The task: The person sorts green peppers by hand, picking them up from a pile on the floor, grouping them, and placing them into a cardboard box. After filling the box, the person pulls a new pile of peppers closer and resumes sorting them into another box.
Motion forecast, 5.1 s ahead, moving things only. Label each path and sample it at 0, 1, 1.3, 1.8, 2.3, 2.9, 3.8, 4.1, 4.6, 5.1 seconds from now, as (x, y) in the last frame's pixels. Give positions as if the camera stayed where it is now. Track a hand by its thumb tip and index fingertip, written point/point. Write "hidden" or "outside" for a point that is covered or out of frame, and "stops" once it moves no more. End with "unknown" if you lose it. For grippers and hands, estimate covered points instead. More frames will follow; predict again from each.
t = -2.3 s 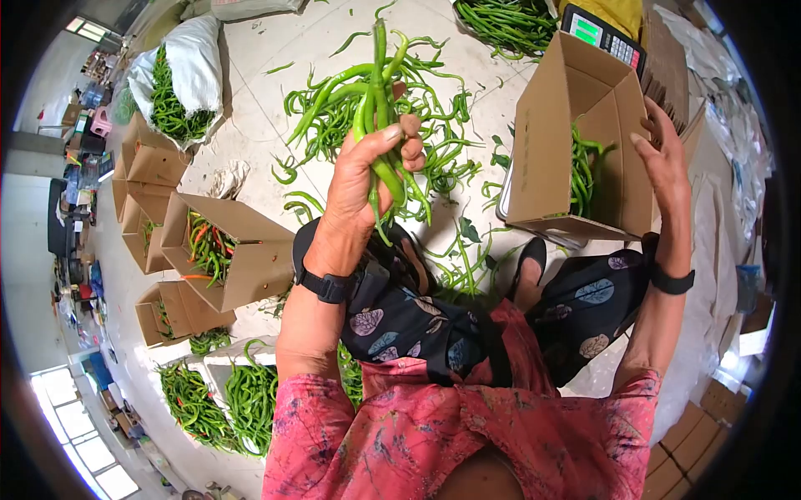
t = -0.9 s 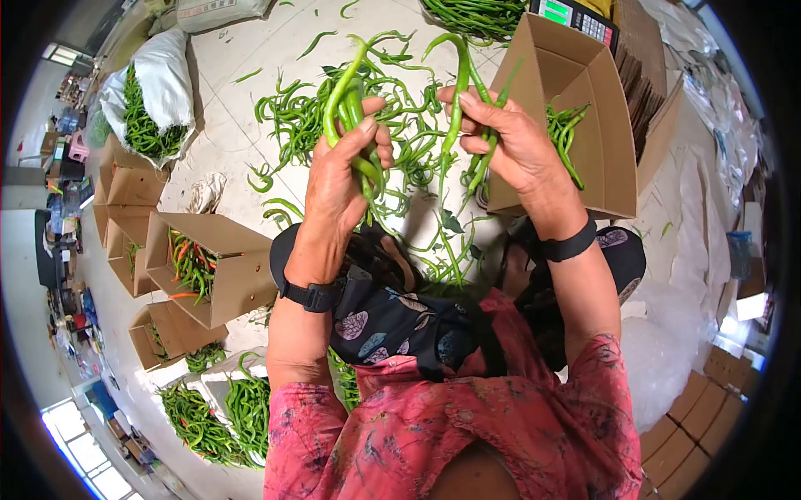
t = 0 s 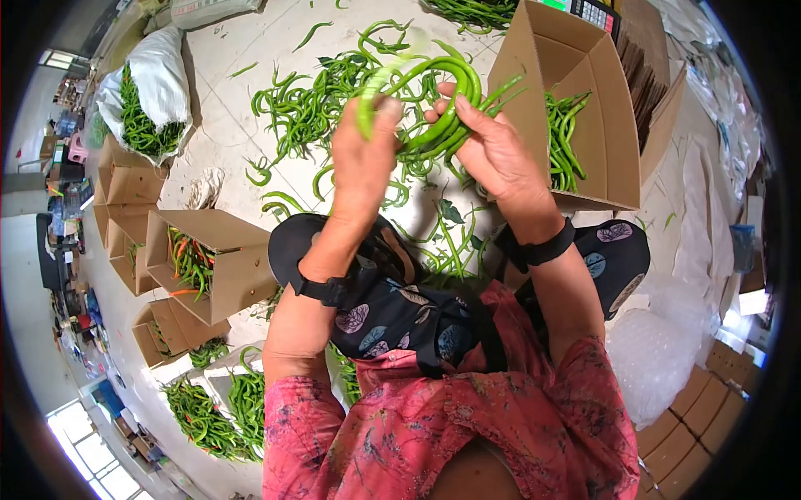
bunch of green peppers: (441, 110) (495, 132) (447, 190) (440, 257) (554, 163) (567, 128) (559, 130) hidden hidden hidden
left hand: (394, 103)/(385, 104) (356, 110)/(363, 100) (429, 126)/(445, 107) (397, 123)/(431, 119) (204, 141)/(211, 130) (264, 239)/(268, 229) (310, 257)/(315, 255) (305, 264)/(308, 263) (300, 204)/(288, 206) (323, 208)/(322, 205)
right hand: (466, 99)/(443, 88) (523, 148)/(478, 128) (480, 213)/(441, 212) (454, 294)/(427, 288) (582, 151)/(537, 138) (612, 100)/(590, 83) (571, 65)/(575, 73) (568, 130)/(557, 127) (430, 212)/(427, 216) (434, 217)/(430, 221)

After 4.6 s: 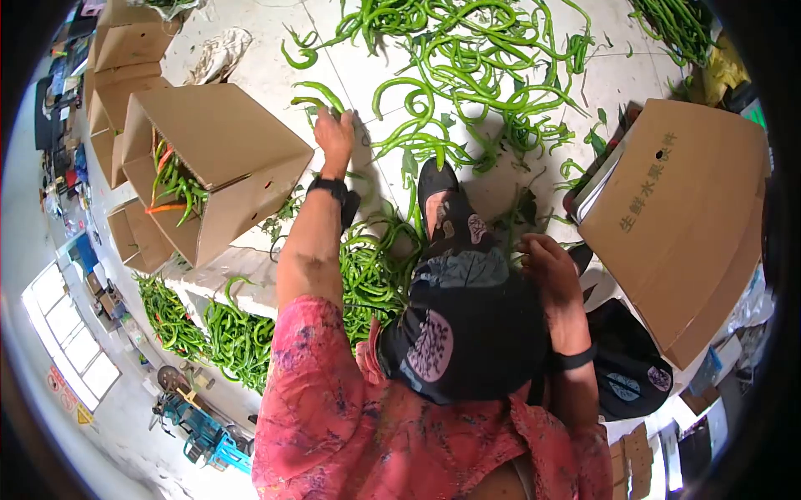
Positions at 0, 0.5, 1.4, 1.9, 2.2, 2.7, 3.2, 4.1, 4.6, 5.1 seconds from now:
bunch of green peppers: hidden (392, 115) (476, 157) (503, 139) (555, 161) (488, 146) (531, 156) (562, 186) stops
curled green pepper: (403, 95) (403, 95) (403, 95) (433, 96) (371, 223) hidden hidden hidden hidden hidden
left hand: (348, 115)/(331, 112) (382, 136)/(381, 131) (480, 179)/(480, 162) (415, 111)/(414, 112) (359, 184)/(358, 186) (387, 163)/(380, 164) (338, 242)/(339, 241) (503, 105)/(512, 95) (504, 95)/(513, 97) (544, 166)/(553, 163)
right hand: (535, 241)/(526, 238) (527, 233)/(518, 230) (475, 153)/(475, 152) (489, 157)/(495, 155) (533, 169)/(533, 170) (487, 159)/(498, 154) (523, 158)/(511, 149) (546, 185)/(546, 184) (560, 179)/(556, 177) (566, 174)/(561, 171)

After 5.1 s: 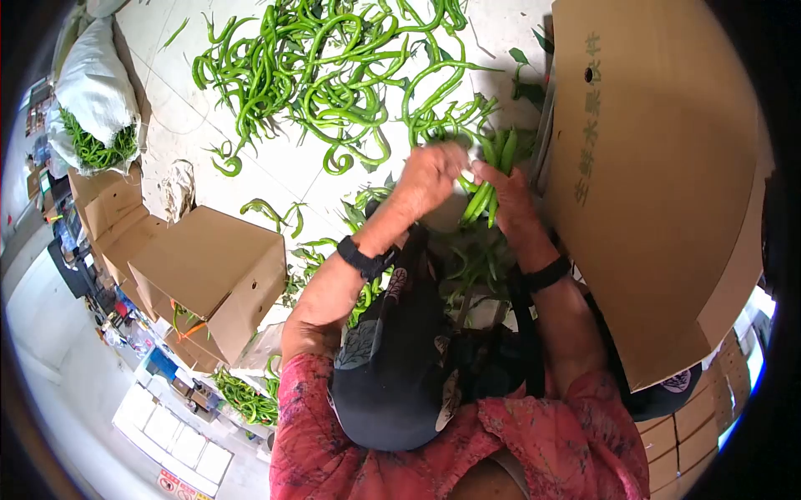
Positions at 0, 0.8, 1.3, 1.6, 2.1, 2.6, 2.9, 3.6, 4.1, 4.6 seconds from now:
bunch of green peppers: (491, 175) (503, 171) (501, 164) (497, 160) (498, 153) (523, 261) (580, 459) (593, 411) (584, 438) (571, 461)
bunch of green peppers: hidden hidden hidden (338, 46) (320, 87) (169, 352) outside (437, 465) (404, 490) outside
left hand: (456, 170)/(466, 160) (405, 136)/(409, 119) (394, 138)/(391, 123) (357, 58)/(340, 39) (331, 77)/(342, 66) (150, 369)/(165, 248) unknown
right hand: (481, 167)/(480, 163) (486, 172)/(492, 169) (482, 169)/(491, 158) (476, 169)/(485, 163) (476, 163)/(479, 158) (529, 279)/(510, 218) (549, 492)/(573, 421) (569, 424)/(594, 403) (554, 449)/(573, 428) (555, 479)/(567, 440)

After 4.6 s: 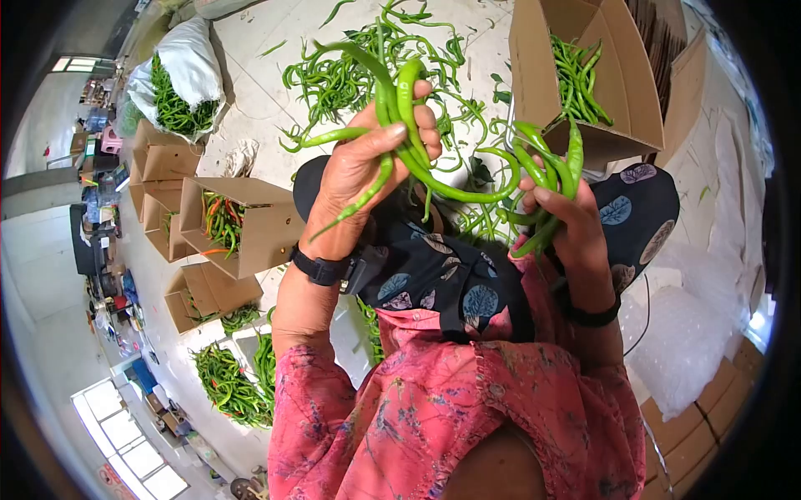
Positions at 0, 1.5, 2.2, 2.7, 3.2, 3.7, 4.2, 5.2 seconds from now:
bunch of green peppers: (551, 175) (700, 121) (696, 105) (688, 101) (668, 102) (661, 72) (651, 56) hidden
bunch of green peppers: (398, 131) outside hidden hidden hidden hidden hidden hidden
left hand: (398, 126)/(424, 86) outside (674, 40)/(668, 40) (665, 107)/(664, 88) (624, 165)/(623, 138) (621, 90)/(623, 85) (638, 95)/(628, 100) (391, 145)/(391, 140)
right hand: (547, 189)/(537, 165) (715, 123)/(697, 88) (707, 103)/(694, 64) (700, 93)/(687, 60) (681, 83)/(663, 60) (674, 83)/(657, 41) (641, 64)/(641, 34) (474, 149)/(470, 146)

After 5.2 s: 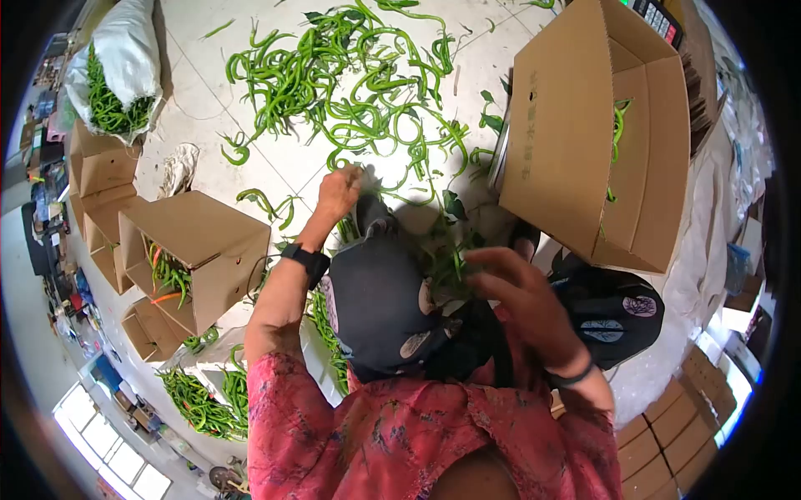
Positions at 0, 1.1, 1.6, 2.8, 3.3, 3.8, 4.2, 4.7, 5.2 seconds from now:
bunch of green peppers: hidden (433, 156) (436, 169) (446, 167) (446, 167) (455, 161) (444, 159) (449, 167) (441, 166)
left hand: (358, 182)/(358, 173) (425, 169)/(428, 161) (395, 174)/(389, 173) (404, 122)/(400, 119) (406, 120)/(402, 110) (421, 123)/(422, 116) (369, 115)/(368, 105) (359, 129)/(358, 119) (354, 125)/(369, 123)
right hand: (484, 281)/(475, 258) (440, 160)/(435, 160) (433, 176)/(430, 177) (452, 153)/(450, 155) (444, 154)/(441, 157) (455, 146)/(450, 146) (443, 151)/(444, 150) (450, 153)/(449, 153) (441, 151)/(438, 150)

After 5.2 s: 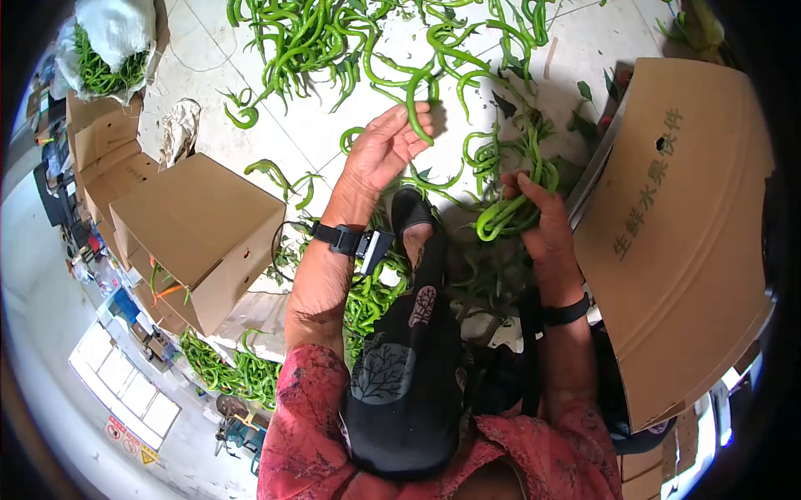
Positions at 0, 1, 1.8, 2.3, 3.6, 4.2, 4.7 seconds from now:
bunch of green peppers: (519, 200) (528, 193) (544, 206) (551, 210) (552, 249) hidden hidden
bunch of green peppers: hidden hidden (340, 61) (480, 93) (450, 181) outside hidden
left hand: (401, 111)/(423, 108) (443, 105)/(435, 97) (347, 75)/(347, 58) (470, 90)/(467, 75) (442, 183)/(448, 179) unknown
right hand: (524, 178)/(518, 172) (526, 183)/(524, 180) (549, 182)/(546, 182) (555, 190)/(555, 189) (557, 224)/(555, 218) unknown

